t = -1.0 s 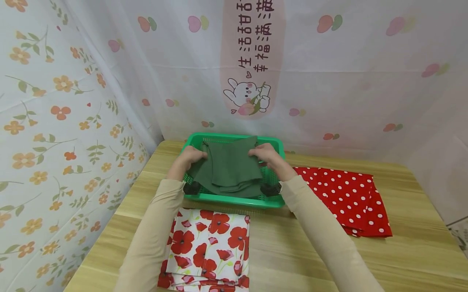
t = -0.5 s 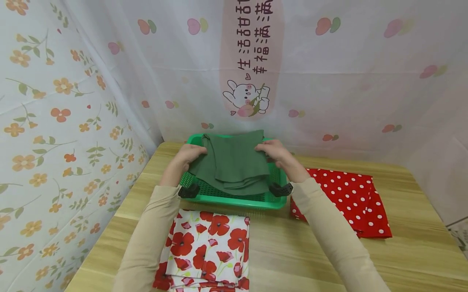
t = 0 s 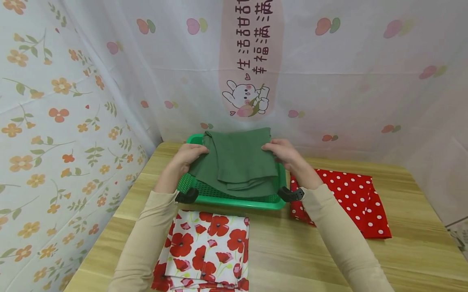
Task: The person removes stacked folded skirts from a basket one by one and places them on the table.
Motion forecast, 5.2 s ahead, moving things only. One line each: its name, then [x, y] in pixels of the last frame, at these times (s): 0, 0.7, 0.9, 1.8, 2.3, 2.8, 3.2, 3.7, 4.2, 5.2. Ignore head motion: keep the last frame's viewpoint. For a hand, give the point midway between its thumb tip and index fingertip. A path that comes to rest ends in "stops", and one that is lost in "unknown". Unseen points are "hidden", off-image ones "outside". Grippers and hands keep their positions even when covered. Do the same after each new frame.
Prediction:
folded dark green skirt: [237, 163] [248, 169] [251, 173] [280, 194] [295, 207] [318, 230] [333, 247] [341, 265] [336, 271] [329, 272]
left hand: [210, 151] [216, 161] [218, 164] [242, 184] [255, 195] [272, 217] [288, 236] [298, 260] [295, 269] [288, 267]
right hand: [265, 146] [280, 153] [285, 158] [315, 178] [335, 193] [363, 217] [380, 235] [386, 259] [382, 268] [379, 267]

